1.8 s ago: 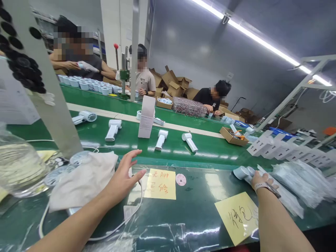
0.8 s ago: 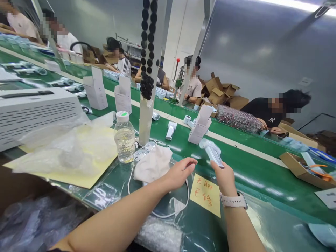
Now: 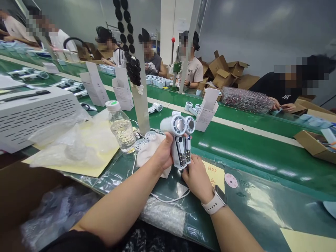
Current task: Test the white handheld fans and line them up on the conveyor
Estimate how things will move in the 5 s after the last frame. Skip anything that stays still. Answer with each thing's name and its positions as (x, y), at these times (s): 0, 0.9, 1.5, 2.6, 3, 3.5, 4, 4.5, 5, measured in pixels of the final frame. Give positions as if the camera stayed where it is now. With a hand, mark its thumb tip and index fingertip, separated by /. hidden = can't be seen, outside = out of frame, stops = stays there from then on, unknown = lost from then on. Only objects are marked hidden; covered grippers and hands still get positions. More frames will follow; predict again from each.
white handheld fan: (188, 137) (178, 134) (182, 134) (224, 147) (211, 147) (220, 148) (222, 148) (226, 151) (228, 150)
white handheld fan: (177, 137) (170, 137) (170, 137) (189, 141) (191, 143) (191, 142) (192, 142) (191, 141) (193, 143)
left hand: (167, 132)/(185, 138) (157, 128)/(177, 140) (158, 129)/(177, 141) (188, 135)/(191, 142) (198, 157)/(195, 147) (196, 152)/(193, 145) (196, 156)/(194, 144) (196, 151)/(192, 143) (197, 152)/(192, 146)
right hand: (184, 169)/(183, 167) (180, 164)/(178, 174) (184, 161)/(184, 172) (202, 155)/(206, 147) (204, 154)/(203, 152) stops

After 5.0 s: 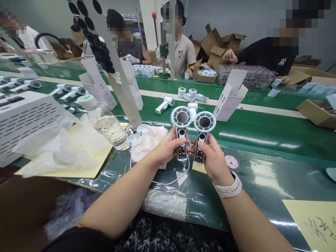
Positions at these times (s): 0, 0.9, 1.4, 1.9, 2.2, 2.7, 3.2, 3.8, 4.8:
white handheld fan: (203, 134) (206, 137) (209, 142) (215, 139) (215, 137) (214, 138) (211, 140) (218, 146) (223, 137)
white handheld fan: (181, 131) (184, 134) (182, 136) (187, 134) (191, 133) (192, 134) (189, 135) (184, 145) (182, 145)
left hand: (188, 140)/(184, 134) (181, 130)/(180, 131) (190, 143)/(188, 136) (187, 137)/(189, 130) (189, 138)/(189, 131) (190, 138)/(188, 134) (190, 136)/(185, 135) (191, 153)/(191, 140) (193, 166)/(187, 134)
right hand: (197, 139)/(198, 137) (214, 129)/(199, 132) (213, 136)/(205, 140) (220, 134)/(212, 133) (220, 130)/(214, 125) (213, 131)/(208, 129) (210, 135)/(204, 133) (200, 152)/(207, 133) (209, 143)/(223, 121)

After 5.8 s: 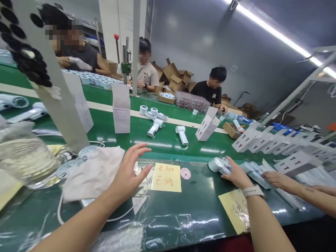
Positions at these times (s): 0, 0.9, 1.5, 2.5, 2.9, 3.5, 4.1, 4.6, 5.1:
white handheld fan: (227, 165) (231, 169) (237, 175) hidden hidden hidden hidden hidden hidden
white handheld fan: (217, 166) (211, 180) stops
white handheld fan: (182, 134) (163, 129) (123, 150) (118, 149) (112, 151) (112, 149) (111, 149) (113, 149) (135, 148)
white handheld fan: (155, 127) (148, 128) hidden (75, 164) (61, 168) (70, 163) (75, 163) (79, 163) hidden
white charging cable: (131, 209) (131, 209) (131, 209) (129, 224) (128, 228) (127, 223) (127, 225) (128, 223) (130, 212)
left hand: (150, 161)/(150, 151) (149, 173)/(154, 164) (126, 145)/(142, 147) (87, 138)/(119, 152) (85, 150)/(120, 156) (72, 152)/(116, 156) (77, 154)/(119, 157) (83, 155)/(122, 158) (135, 165)/(143, 155)
right hand: (223, 172)/(225, 156) (158, 136)/(162, 134) (143, 166)/(147, 157) (124, 186)/(128, 193) (126, 180)/(128, 193) (130, 176)/(133, 190) (132, 174)/(133, 186) (134, 172)/(136, 187) (147, 165)/(148, 153)

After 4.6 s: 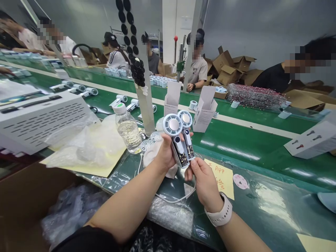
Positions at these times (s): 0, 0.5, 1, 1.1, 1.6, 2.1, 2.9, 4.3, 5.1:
white handheld fan: (186, 132) (207, 134) (218, 142) (214, 143) (216, 143) (216, 142) (218, 145) (222, 153) (225, 149)
white handheld fan: (176, 137) (199, 150) (196, 138) (194, 138) (194, 137) (194, 139) (194, 138) (197, 145) (206, 145)
white charging cable: (184, 197) (185, 190) stops
left hand: (163, 133)/(182, 142) (196, 151)/(199, 144) (199, 150)/(196, 140) (199, 152)/(197, 140) (199, 150)/(197, 138) (199, 154)/(197, 141) (199, 148)/(195, 140) (205, 149)/(198, 146) (204, 148)/(200, 142)
right hand: (191, 157)/(189, 171) (203, 154)/(202, 144) (208, 150)/(210, 145) (206, 151)/(209, 145) (207, 152)/(210, 145) (207, 154)/(211, 144) (211, 149)/(211, 149) (224, 147)/(215, 150) (227, 144)/(224, 138)

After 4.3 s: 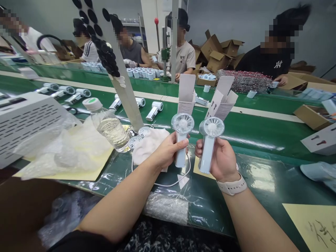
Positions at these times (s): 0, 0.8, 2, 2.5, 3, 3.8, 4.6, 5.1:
white handheld fan: (209, 141) hidden hidden (216, 162) hidden (268, 155) (321, 186) (321, 186)
white handheld fan: (182, 137) (189, 136) (188, 135) (183, 162) (224, 156) (248, 152) (299, 176) (299, 176)
white handheld fan: (154, 111) (154, 111) (154, 111) (154, 111) (154, 111) (154, 111) (154, 111) (163, 116)
white cloth: (148, 146) (148, 146) (148, 146) (148, 146) (148, 146) (144, 151) (164, 168) (164, 168)
left hand: (191, 140)/(187, 137) (191, 139)/(189, 133) (190, 142)/(188, 132) (192, 149)/(195, 147) unknown
right hand: (212, 135)/(204, 140) (215, 132)/(212, 126) (213, 139)/(213, 130) (201, 163)/(207, 139) (243, 155)/(241, 143) (245, 155)/(271, 141) (186, 138)/(187, 130) (180, 122)/(181, 120)

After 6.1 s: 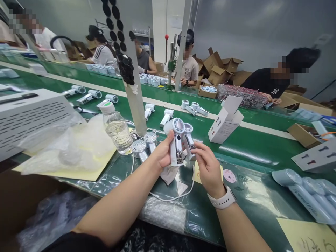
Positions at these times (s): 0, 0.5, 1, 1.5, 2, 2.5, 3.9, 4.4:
white handheld fan: hidden (182, 136) (176, 134) (175, 136) (174, 135) (174, 136) (196, 146) (204, 154)
white handheld fan: (176, 139) (172, 134) (163, 135) (166, 136) (169, 136) (167, 138) (183, 149) (191, 155)
white charging cable: (178, 197) (180, 199) (178, 199) (180, 206) (178, 201) (178, 204) (183, 210) (184, 216)
left hand: (174, 128)/(181, 135) (162, 129)/(177, 135) (149, 127)/(172, 137) (152, 129)/(174, 140) (156, 131)/(175, 141) (153, 130)/(174, 143) (172, 136)/(188, 155) (182, 146)/(196, 167)
right hand: (197, 155)/(189, 154) (190, 165)/(190, 166) (189, 171)/(187, 174) (179, 175)/(179, 174) (177, 162)/(178, 174) (178, 167)/(176, 178) (204, 152)/(206, 160) (198, 157)/(204, 161)

